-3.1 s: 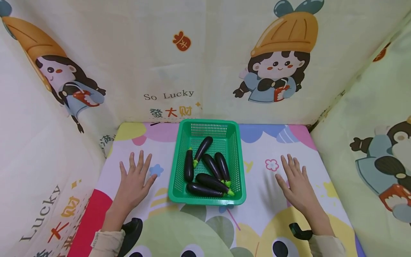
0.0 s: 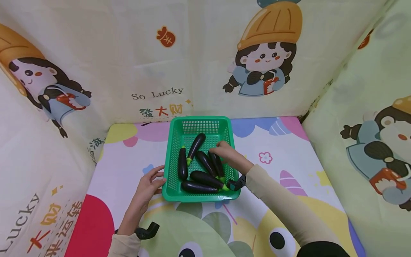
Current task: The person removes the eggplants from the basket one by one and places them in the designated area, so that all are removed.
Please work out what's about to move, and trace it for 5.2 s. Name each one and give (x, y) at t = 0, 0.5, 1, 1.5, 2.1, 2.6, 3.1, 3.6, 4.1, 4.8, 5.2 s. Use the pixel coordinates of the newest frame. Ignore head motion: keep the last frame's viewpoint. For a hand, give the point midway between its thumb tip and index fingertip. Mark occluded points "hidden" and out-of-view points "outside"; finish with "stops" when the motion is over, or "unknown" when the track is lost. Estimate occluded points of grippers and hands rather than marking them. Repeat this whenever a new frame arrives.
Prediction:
dark purple eggplant: (217, 164) (217, 164) (215, 162) (214, 161) (213, 157) (215, 151) (226, 141) (238, 138) (246, 143) (252, 146) (253, 149)
right hand: (211, 151) (214, 153) (216, 150) (215, 151) (211, 150) (214, 141) (227, 131) (239, 128) (248, 134) (254, 139) (255, 142)

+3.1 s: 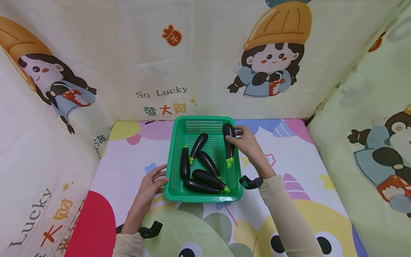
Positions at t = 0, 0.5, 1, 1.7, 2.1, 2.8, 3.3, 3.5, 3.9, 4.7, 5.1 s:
dark purple eggplant: (229, 142) (242, 139) (250, 145) (256, 148) (257, 150) (255, 152) (255, 152) (252, 153) (245, 154) (244, 154) (253, 149)
right hand: (231, 132) (243, 130) (253, 135) (258, 140) (259, 143) (258, 146) (259, 145) (259, 145) (258, 146) (248, 153) (257, 149)

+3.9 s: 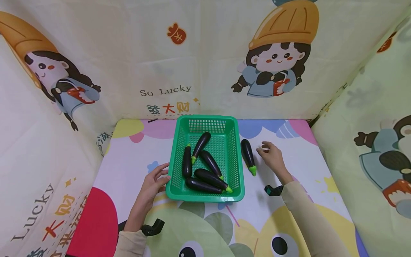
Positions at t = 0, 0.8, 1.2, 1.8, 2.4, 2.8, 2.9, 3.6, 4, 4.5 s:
dark purple eggplant: (248, 154) (247, 154) (256, 149) stops
right hand: (261, 147) (250, 153) (260, 149) (262, 151) (263, 151) (263, 148) (262, 148) (247, 149) (229, 159) (216, 172)

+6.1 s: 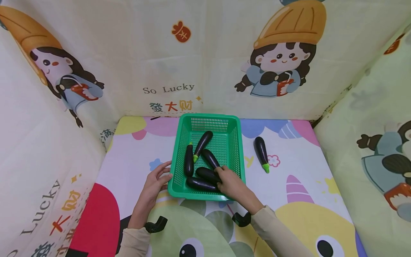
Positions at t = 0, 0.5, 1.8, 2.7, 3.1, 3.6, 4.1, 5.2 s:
dark purple eggplant: (211, 176) (211, 172) (239, 147) (269, 144) (273, 147) (274, 148) (274, 151) (271, 152)
right hand: (215, 180) (215, 177) (244, 152) (274, 150) (278, 152) (279, 153) (279, 156) (279, 156)

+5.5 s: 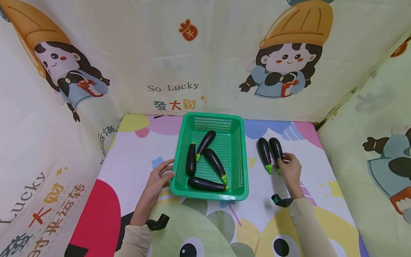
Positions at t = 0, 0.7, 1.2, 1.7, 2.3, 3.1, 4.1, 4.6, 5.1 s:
right hand: (283, 157) (282, 156) (282, 155) (278, 150) (266, 149) (247, 143) (226, 144) (221, 146) (216, 152)

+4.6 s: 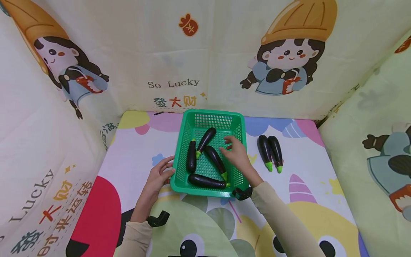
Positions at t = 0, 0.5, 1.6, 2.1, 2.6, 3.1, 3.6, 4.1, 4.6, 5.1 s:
dark purple eggplant: (215, 159) (215, 159) (216, 159) (216, 158) (216, 154) (221, 148) (236, 141) (253, 140) (274, 141) (286, 144)
right hand: (222, 143) (216, 150) (216, 156) (215, 154) (215, 147) (221, 141) (238, 135) (258, 134) (279, 136) (291, 139)

